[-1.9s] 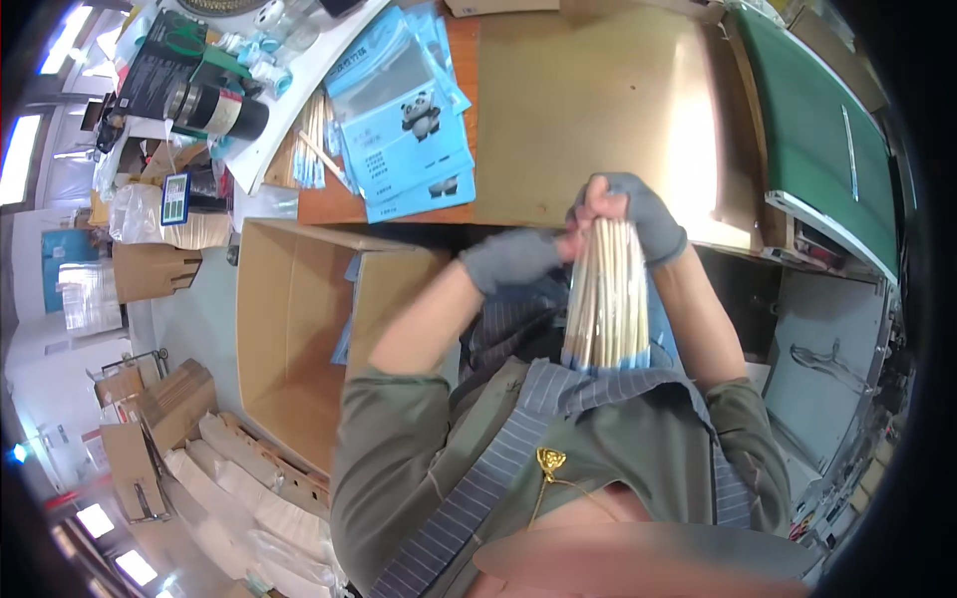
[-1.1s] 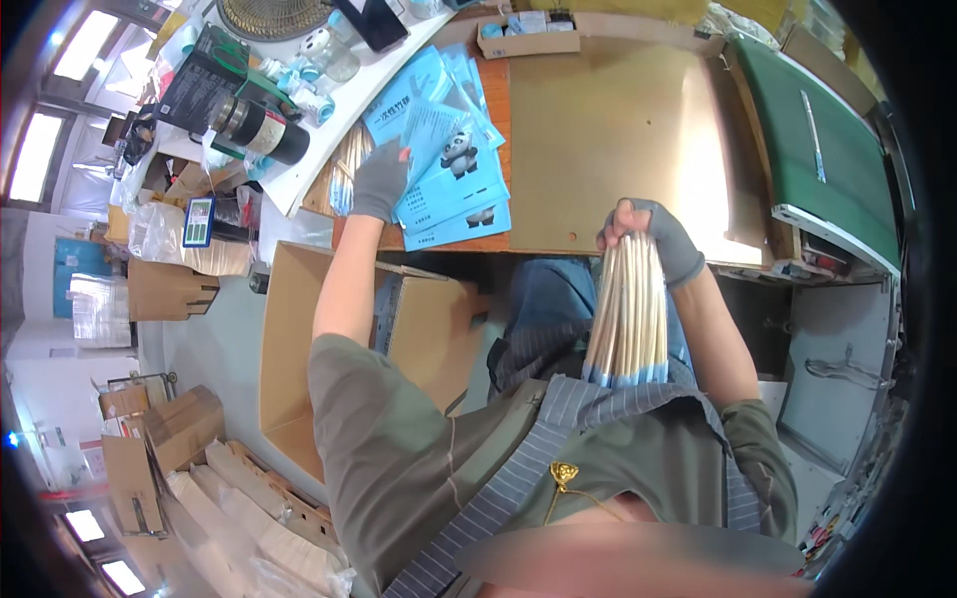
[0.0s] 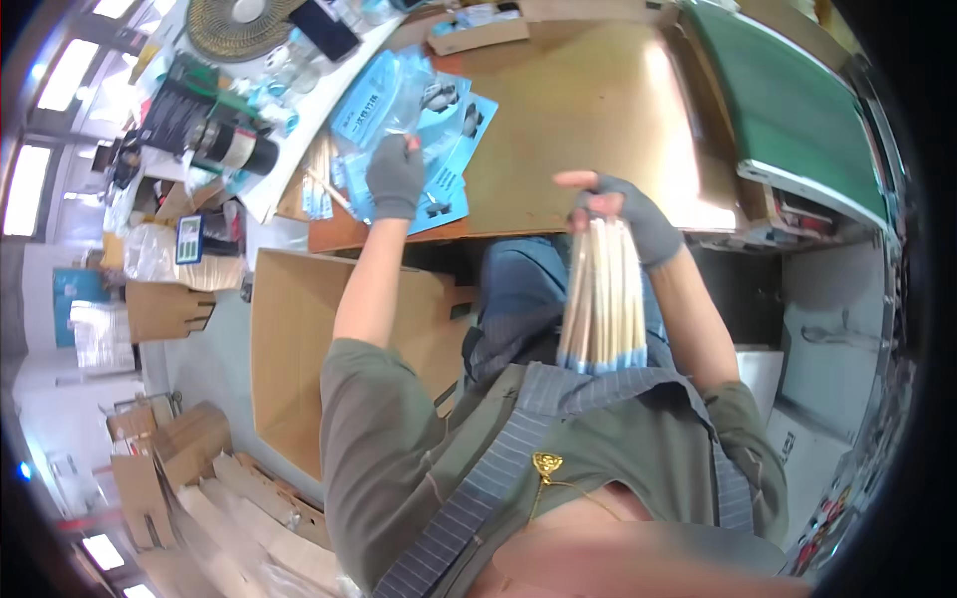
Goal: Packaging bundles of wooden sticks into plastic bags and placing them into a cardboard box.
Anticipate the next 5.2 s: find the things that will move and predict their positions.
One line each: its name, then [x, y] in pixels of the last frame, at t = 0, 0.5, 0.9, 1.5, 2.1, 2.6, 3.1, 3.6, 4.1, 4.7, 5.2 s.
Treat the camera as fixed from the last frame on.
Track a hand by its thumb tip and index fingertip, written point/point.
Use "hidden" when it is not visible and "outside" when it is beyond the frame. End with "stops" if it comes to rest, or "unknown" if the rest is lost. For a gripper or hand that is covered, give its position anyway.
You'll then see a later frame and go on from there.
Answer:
bundle of wrapped wooden sticks: [604, 296] [580, 300] [594, 304] [611, 97] [558, 182] [526, 175] [517, 175] [349, 228] [335, 358] [352, 326] hidden
blue panda plastic bag: [407, 108] [557, 144] [579, 240] [619, 111] [552, 204] [535, 186] [530, 179] [349, 254] [332, 359] [350, 324] hidden
left hand: [418, 144]/[413, 148] [557, 216]/[554, 209] [566, 322]/[561, 320] [525, 50]/[526, 66] [481, 119]/[567, 116] [471, 119]/[534, 117] [476, 122]/[522, 112] [300, 237]/[321, 210] [319, 364]/[327, 349] [305, 295]/[307, 288] [611, 146]/[597, 126]
right hand: [595, 202]/[566, 188] [567, 199]/[555, 194] [619, 328]/[629, 314] [685, 49]/[674, 49] [612, 129]/[567, 129] [612, 122]/[580, 114] [628, 147]/[597, 138] [446, 280]/[383, 212] [425, 215]/[405, 155] [515, 254]/[502, 229] [678, 244]/[697, 215]

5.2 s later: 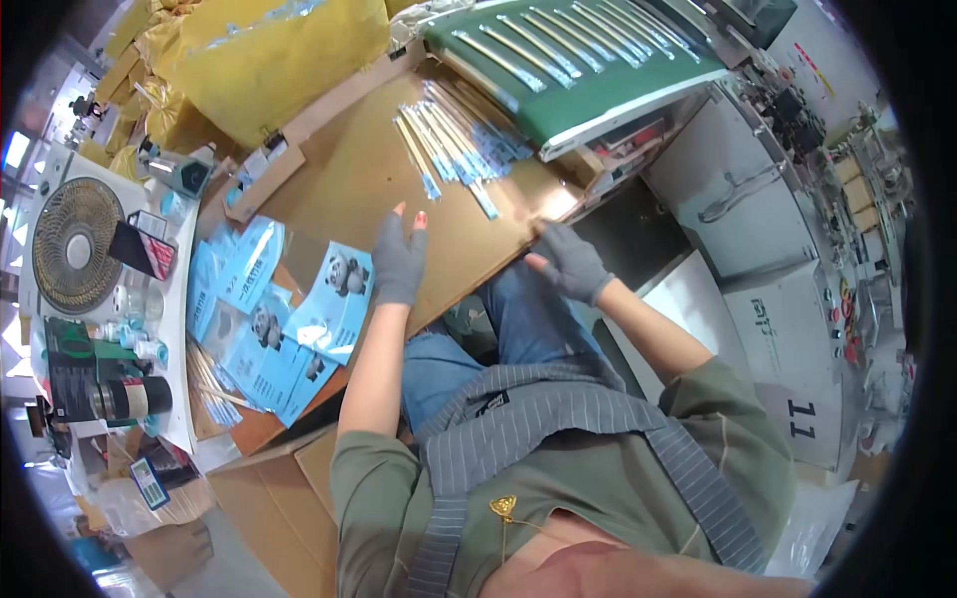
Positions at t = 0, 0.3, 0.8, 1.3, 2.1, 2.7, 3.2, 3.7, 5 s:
bundle of wrapped wooden sticks: [452, 147] [453, 138] [392, 183] [393, 192] [397, 189] [400, 183] [389, 187] [404, 183] [398, 184]
left hand: [422, 218]/[403, 206] [388, 197]/[360, 192] [377, 201]/[349, 196] [373, 200]/[343, 201] [377, 194]/[344, 193] [378, 187]/[345, 189] [387, 184]/[346, 180] [410, 188]/[368, 183] [385, 203]/[348, 196]
right hand: [531, 260]/[535, 222] [494, 170]/[500, 132] [422, 211]/[427, 172] [470, 242]/[478, 212] [473, 241]/[485, 206] [471, 239]/[488, 202] [468, 242]/[483, 204] [498, 238]/[505, 199] [535, 170]/[536, 142]

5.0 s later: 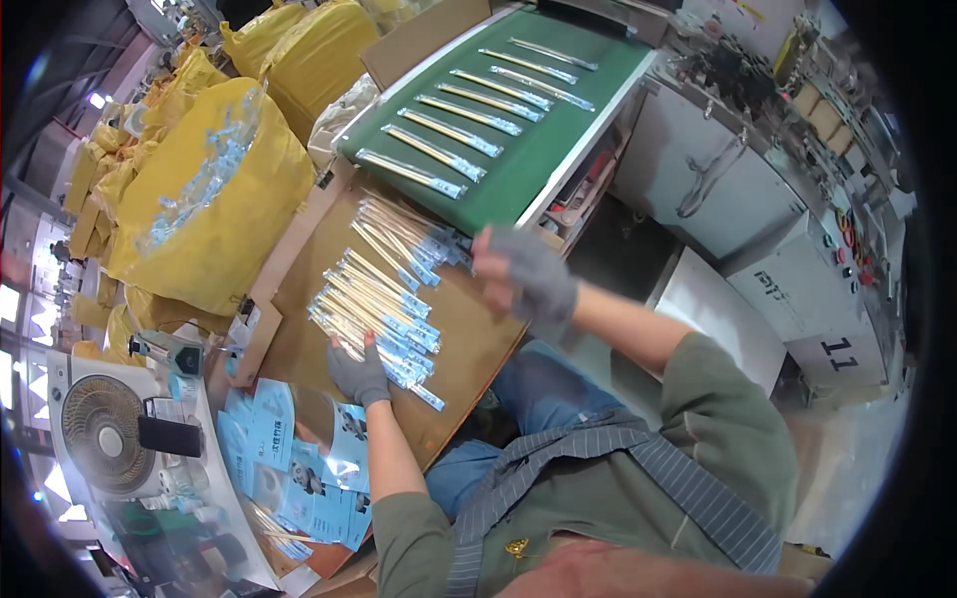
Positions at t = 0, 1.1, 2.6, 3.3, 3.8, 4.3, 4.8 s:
blue panda plastic bag: [314, 431] [314, 431] [320, 430] [351, 408] [377, 404] [359, 413] [365, 394]
bundle of wrapped wooden sticks: [374, 314] [385, 300] [502, 458] [502, 465] [506, 463] [514, 453] [520, 446]
left hand: [369, 335]/[332, 338] [340, 312]/[351, 308] [407, 460]/[371, 449] [394, 418]/[395, 425] [438, 415]/[434, 417] [423, 416]/[408, 409] [434, 406]/[421, 399]
right hand: [492, 280]/[483, 255] [372, 234]/[406, 209] [449, 412]/[454, 417] [433, 433]/[406, 428] [435, 431]/[405, 425] [441, 427]/[420, 419] [452, 417]/[431, 409]

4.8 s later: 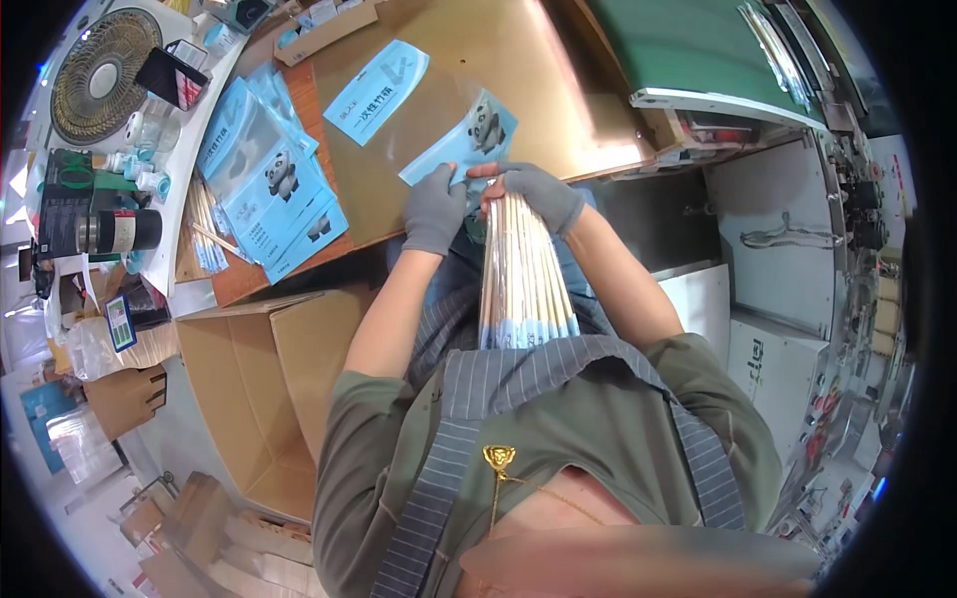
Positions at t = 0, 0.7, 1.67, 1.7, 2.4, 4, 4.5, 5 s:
blue panda plastic bag: [419, 117] [400, 133] [415, 136] [413, 136] [420, 135] [390, 90] [200, 331] [284, 389]
bundle of wrapped wooden sticks: [523, 269] [533, 269] [528, 272] [528, 272] [526, 278] [400, 99] [190, 310] [285, 389]
left hand: [465, 179]/[456, 166] [471, 202]/[456, 186] [477, 193]/[455, 198] [476, 192]/[455, 197] [479, 192]/[466, 190] [303, 127]/[355, 145] [215, 308]/[215, 263] [282, 407]/[285, 390]
right hand: [490, 191]/[467, 176] [515, 185]/[492, 180] [502, 194]/[479, 181] [502, 195]/[478, 181] [500, 192]/[486, 187] [444, 2]/[429, 13] [317, 315]/[217, 289] [395, 183]/[374, 144]

